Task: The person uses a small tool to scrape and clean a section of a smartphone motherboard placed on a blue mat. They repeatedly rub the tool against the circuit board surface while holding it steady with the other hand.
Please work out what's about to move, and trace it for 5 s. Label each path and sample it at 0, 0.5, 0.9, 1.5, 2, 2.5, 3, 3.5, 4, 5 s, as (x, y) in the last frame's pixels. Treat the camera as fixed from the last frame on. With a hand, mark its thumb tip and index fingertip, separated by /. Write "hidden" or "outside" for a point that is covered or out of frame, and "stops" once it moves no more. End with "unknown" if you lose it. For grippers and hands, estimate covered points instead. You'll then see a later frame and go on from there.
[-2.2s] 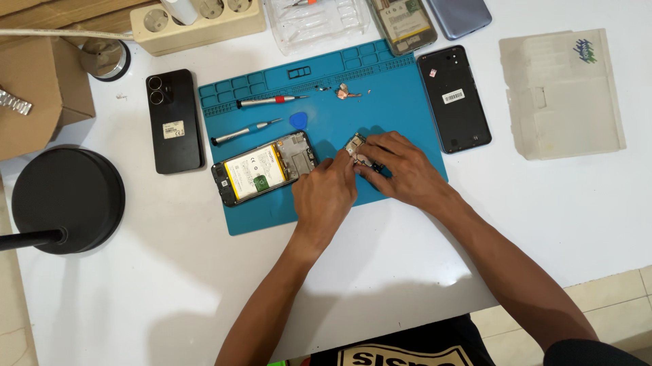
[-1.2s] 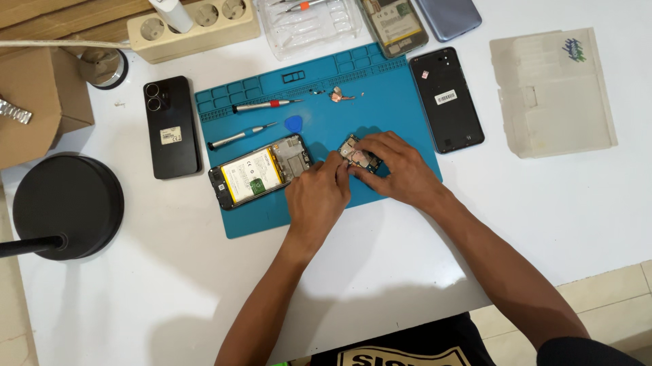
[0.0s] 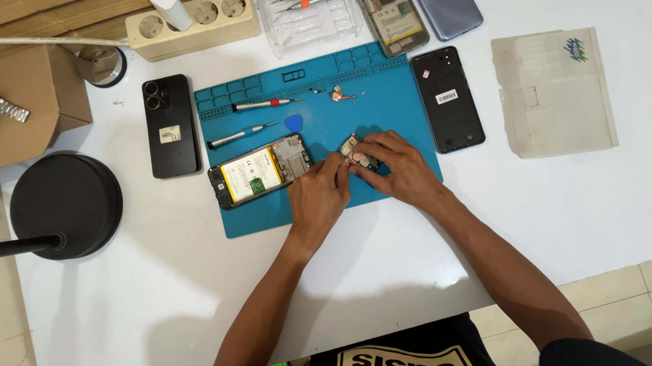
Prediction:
small yellow-handled scraping tool: hidden (336, 168) (335, 168) (334, 168) (333, 169) (327, 170) (328, 168) (329, 167) (326, 165) (337, 151)
left hand: (347, 161)/(341, 167) (347, 159)/(340, 166) (344, 163)/(337, 168) (347, 162)/(341, 168) (345, 158)/(338, 165) (336, 164)/(330, 169) (342, 162)/(335, 167) (342, 157)/(334, 164) (341, 157)/(332, 162) (348, 144)/(341, 144)
right hand: (354, 172)/(356, 150) (354, 170)/(360, 147) (353, 174)/(356, 150) (354, 174)/(357, 149) (351, 174)/(357, 147) (351, 164)/(353, 148) (355, 167)/(353, 155) (353, 162)/(354, 147) (350, 154)/(352, 144) (366, 127)/(370, 127)

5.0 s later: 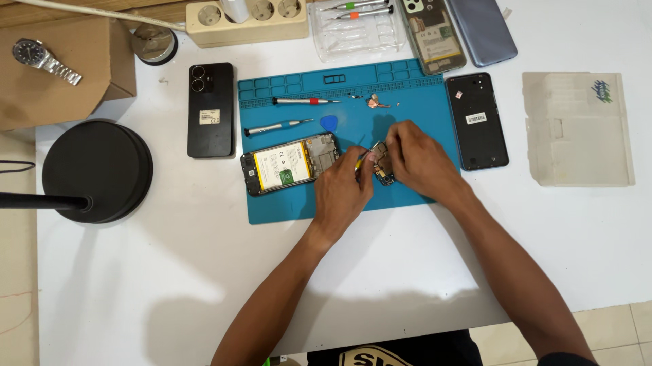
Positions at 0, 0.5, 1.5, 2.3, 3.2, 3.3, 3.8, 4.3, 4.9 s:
small yellow-handled scraping tool: (360, 163) (355, 158) (347, 160) hidden (338, 164) (338, 168) hidden hidden hidden
left hand: (372, 157)/(365, 157) (367, 150)/(363, 150) (361, 156)/(358, 150) (360, 168)/(361, 163) (348, 161)/(347, 158) (349, 165)/(350, 160) (358, 171)/(361, 164) (356, 182)/(362, 170) (359, 181)/(362, 173)
right hand: (391, 143)/(395, 144) (390, 110)/(386, 101) (380, 124)/(384, 122) (381, 168)/(384, 147) (378, 176)/(387, 134) (369, 186)/(379, 138) (373, 185)/(369, 157) (377, 187)/(371, 165) (378, 188)/(373, 167)

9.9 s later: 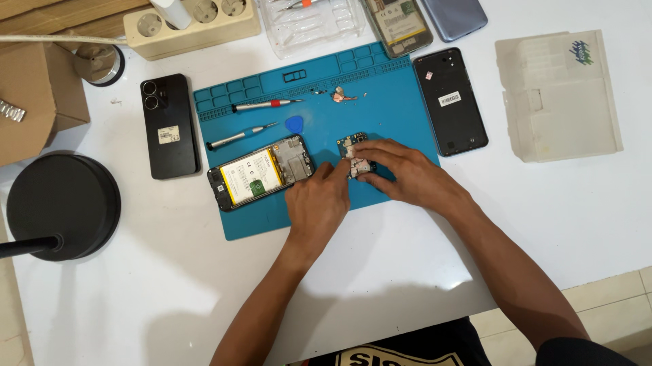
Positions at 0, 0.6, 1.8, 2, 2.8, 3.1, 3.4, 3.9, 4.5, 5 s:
right hand: (361, 183)/(355, 158) (362, 182)/(356, 147) (362, 176)/(366, 123) (359, 179)/(359, 131) (361, 182)/(354, 159) (358, 181)/(353, 157) (359, 181)/(353, 159) (361, 180)/(354, 161) (359, 175)/(355, 153) (361, 178)/(355, 155)

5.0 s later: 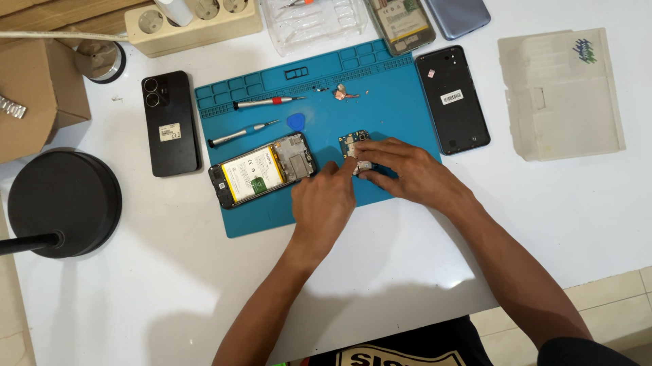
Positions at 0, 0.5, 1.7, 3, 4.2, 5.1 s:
left hand: (344, 176)/(350, 161) (346, 174)/(350, 160) (344, 170)/(345, 166) (347, 167)/(346, 162) (343, 167)/(341, 171) (346, 167)/(350, 160)
right hand: (364, 181)/(359, 158) (365, 177)/(358, 154) (369, 171)/(358, 156) (364, 166)/(359, 153) (367, 149)/(365, 139) (369, 157)/(359, 146)

